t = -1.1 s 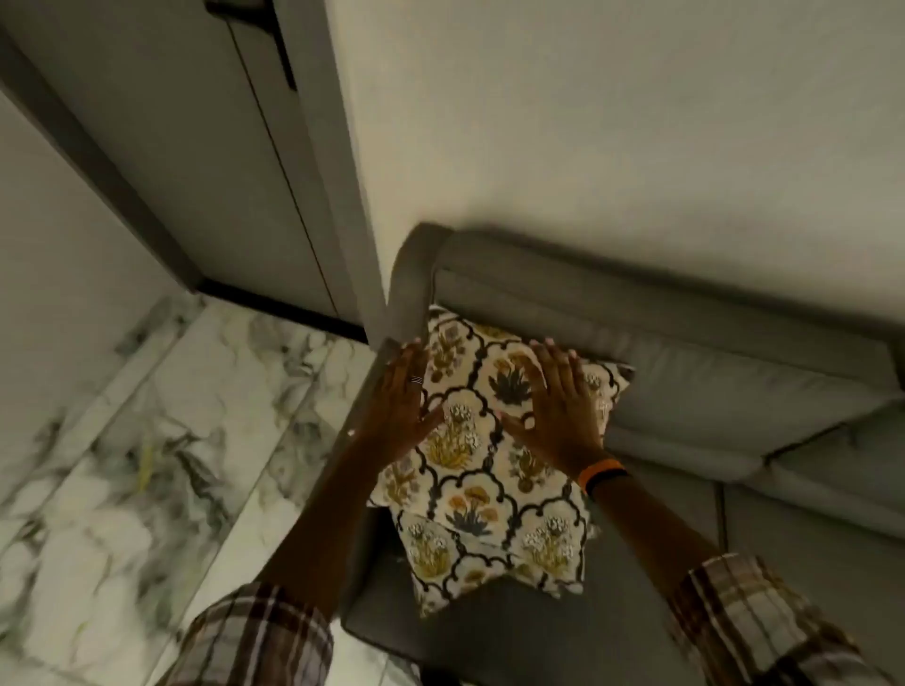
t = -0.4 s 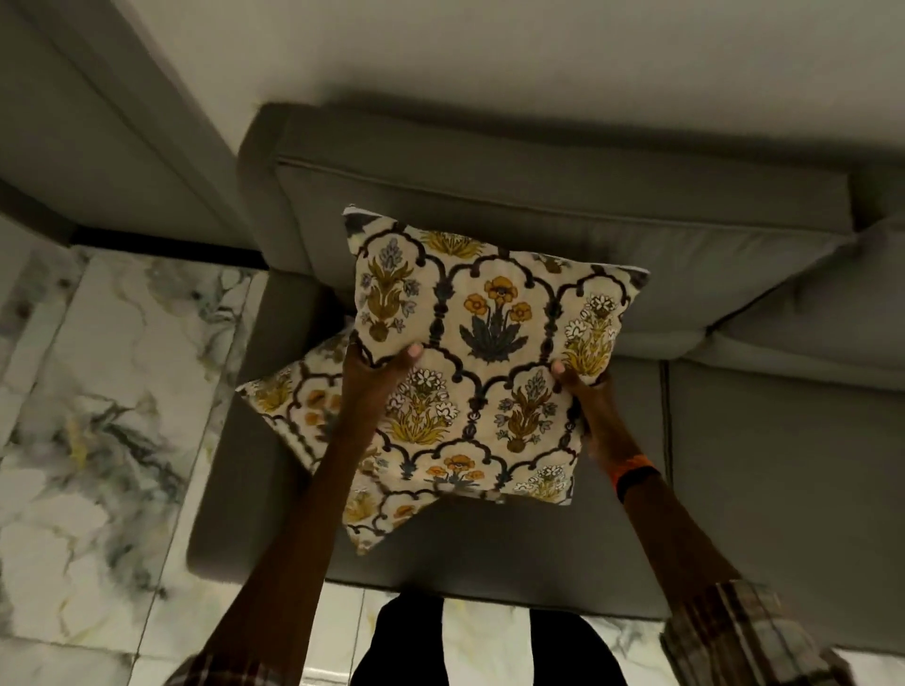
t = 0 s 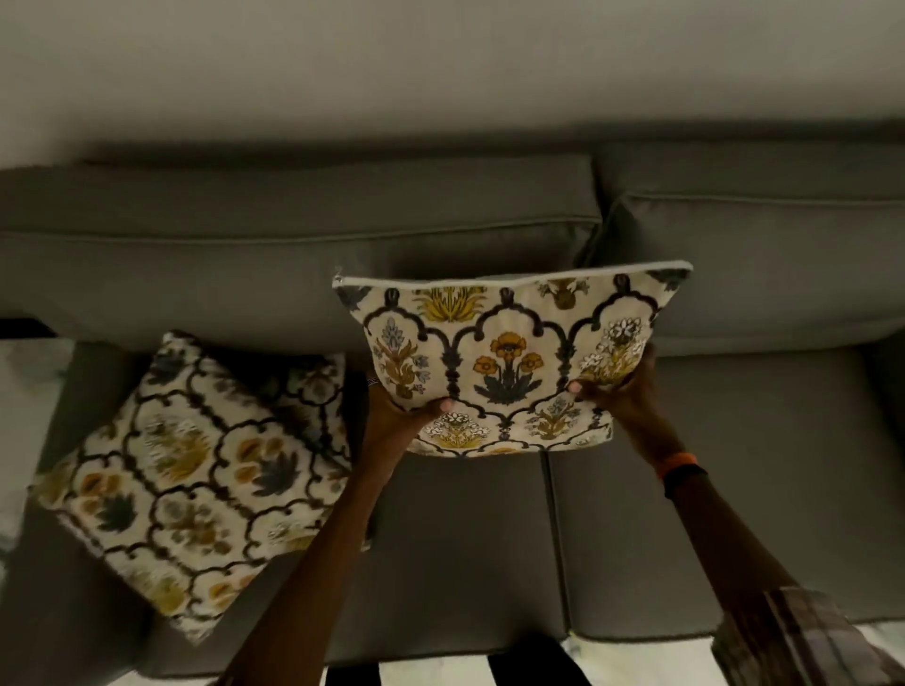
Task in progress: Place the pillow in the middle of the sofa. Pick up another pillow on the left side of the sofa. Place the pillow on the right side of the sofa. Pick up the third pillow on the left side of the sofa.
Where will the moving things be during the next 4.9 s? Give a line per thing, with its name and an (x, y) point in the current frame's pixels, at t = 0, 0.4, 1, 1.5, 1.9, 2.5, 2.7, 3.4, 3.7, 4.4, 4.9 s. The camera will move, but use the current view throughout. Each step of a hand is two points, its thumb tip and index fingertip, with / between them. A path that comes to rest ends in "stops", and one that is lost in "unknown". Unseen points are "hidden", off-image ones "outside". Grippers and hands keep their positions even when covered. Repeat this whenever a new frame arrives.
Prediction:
floral patterned pillow: (506, 365) (531, 374) (554, 373) stops
floral patterned pillow: (191, 481) (191, 481) (191, 481) (244, 472) (256, 456) (541, 384) (644, 385) (816, 375) (830, 385) stops
floral patterned pillow: (304, 403) (304, 403) (304, 403) (304, 403) (304, 403) (304, 403) (304, 403) (304, 403) (304, 403) (304, 403) (240, 463)
left hand: (460, 404)/(402, 344) (504, 401)/(484, 380) (465, 416)/(416, 394) (132, 499)/(87, 514) (66, 519)/(67, 531) (502, 423)/(444, 410) (699, 407)/(603, 393) (891, 378)/(872, 347) (825, 413)/(764, 375) (401, 519)/(375, 492) (192, 460)/(175, 452)
right hand: (567, 392)/(614, 342) (597, 388)/(617, 350) (544, 424)/(590, 412) (178, 449)/(240, 385) (185, 405)/(241, 380) (725, 355)/(693, 337) (873, 367)/(852, 342) outside (891, 430)/(871, 432) (434, 509)/(459, 485) (274, 439)/(309, 411)

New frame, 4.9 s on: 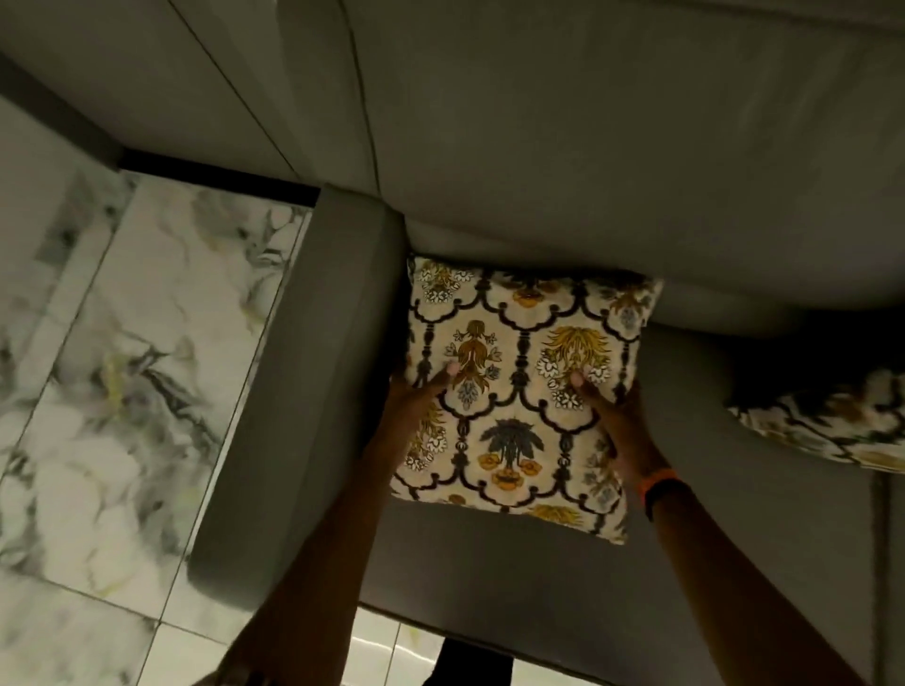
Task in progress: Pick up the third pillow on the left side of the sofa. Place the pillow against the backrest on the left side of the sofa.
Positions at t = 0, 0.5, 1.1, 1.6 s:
floral patterned pillow: (520, 396) (522, 291) (494, 292) (582, 311)
left hand: (459, 374)/(420, 355) (435, 347)/(368, 283) (454, 347)/(394, 313) (859, 512)/(776, 419)
right hand: (569, 378)/(597, 351) (574, 366)/(658, 298) (559, 366)/(602, 326) outside

